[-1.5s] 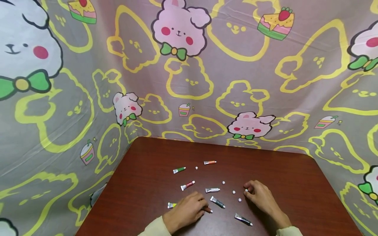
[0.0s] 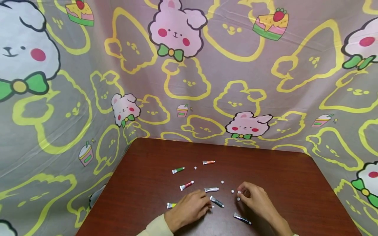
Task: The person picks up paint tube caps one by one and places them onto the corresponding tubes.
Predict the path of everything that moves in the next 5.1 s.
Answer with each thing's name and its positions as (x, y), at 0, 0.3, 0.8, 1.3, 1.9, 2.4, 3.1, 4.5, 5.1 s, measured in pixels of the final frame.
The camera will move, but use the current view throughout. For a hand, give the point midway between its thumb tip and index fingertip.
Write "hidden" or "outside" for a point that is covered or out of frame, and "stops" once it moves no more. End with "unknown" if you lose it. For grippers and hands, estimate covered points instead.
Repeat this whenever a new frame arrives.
small white tube cap: (239, 192) (238, 193) (235, 196) (231, 201) (225, 207) (221, 208) (219, 209) hidden hidden
right hand: (238, 194) (236, 195) (233, 196) (230, 203) (223, 209) (219, 210) (217, 211) (219, 206) (220, 210)

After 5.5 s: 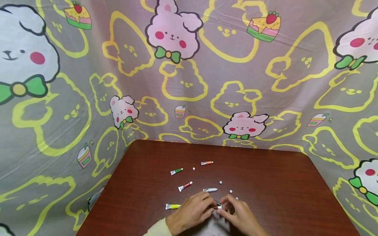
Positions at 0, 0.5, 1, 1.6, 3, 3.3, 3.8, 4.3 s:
brown paint tube: (214, 207) (215, 207) (215, 208) (215, 209) (214, 221) (212, 225) (211, 226) (209, 225)
small white tube cap: (220, 207) (220, 208) (220, 208) hidden (219, 222) (217, 226) stops
left hand: (215, 209) (215, 209) (215, 210) (217, 210) (214, 223) (212, 226) (212, 228) (209, 220)

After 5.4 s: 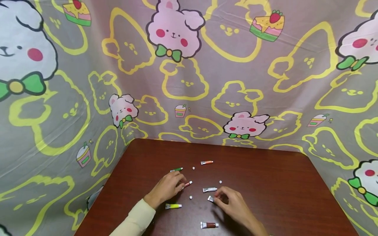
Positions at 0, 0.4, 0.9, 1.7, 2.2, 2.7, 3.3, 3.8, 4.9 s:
green paint tube: (177, 170) (179, 169) (178, 170) (178, 170) (178, 169) (179, 170) (179, 171) (185, 179) (199, 195)
left hand: (184, 184) (178, 176) (176, 172) (177, 170) (177, 171) (179, 171) (178, 173) (185, 181) (199, 198)
right hand: (214, 199) (211, 199) (205, 197) (191, 199) (189, 202) (190, 199) (193, 194) (202, 196) (215, 201)

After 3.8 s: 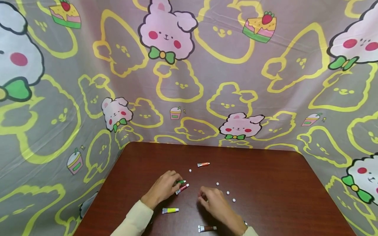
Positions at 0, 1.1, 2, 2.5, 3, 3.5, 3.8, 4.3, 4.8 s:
green paint tube: (181, 182) (195, 199) (201, 204) stops
left hand: (181, 183) (196, 201) (202, 206) (203, 208) stops
right hand: (199, 199) (212, 203) (211, 208) (208, 209) (206, 210) (207, 209) (207, 209) (207, 209) (209, 206)

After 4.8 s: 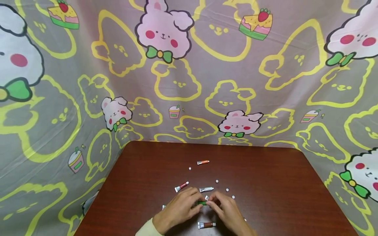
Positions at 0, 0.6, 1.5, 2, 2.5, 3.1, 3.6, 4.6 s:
green paint tube: (202, 203) (203, 202) (202, 201) (202, 199) (203, 200) (203, 200) (190, 187) (169, 181)
small white tube cap: hidden hidden hidden (209, 199) (209, 200) (201, 192) (195, 187) (174, 179)
left hand: (204, 205) (204, 204) (205, 203) (204, 202) (205, 203) (204, 202) (191, 189) (169, 182)
right hand: (208, 203) (209, 203) (209, 202) (209, 202) (208, 203) (209, 202) (216, 202) (229, 204)

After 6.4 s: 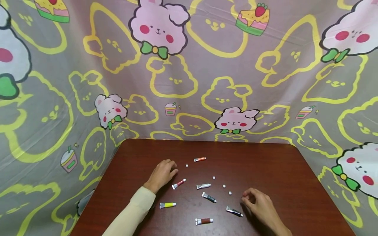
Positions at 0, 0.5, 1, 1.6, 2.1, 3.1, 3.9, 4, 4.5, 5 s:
orange paint tube: (200, 159) (200, 159) (200, 159) (200, 159) (200, 160) (200, 168) (198, 176) (198, 177) (200, 183) (202, 191)
small white tube cap: (230, 193) (230, 193) (230, 193) (230, 193) (228, 192) (226, 191) (226, 191) (226, 191) (224, 193) (220, 196)
left hand: (176, 170) (186, 164) (193, 161) (198, 161) (199, 160) (198, 169) (196, 177) (197, 179) (198, 185) (201, 192)
right hand: (243, 199) (237, 196) (231, 195) (229, 195) (228, 195) (226, 194) (224, 192) (224, 192) (222, 195) (219, 197)

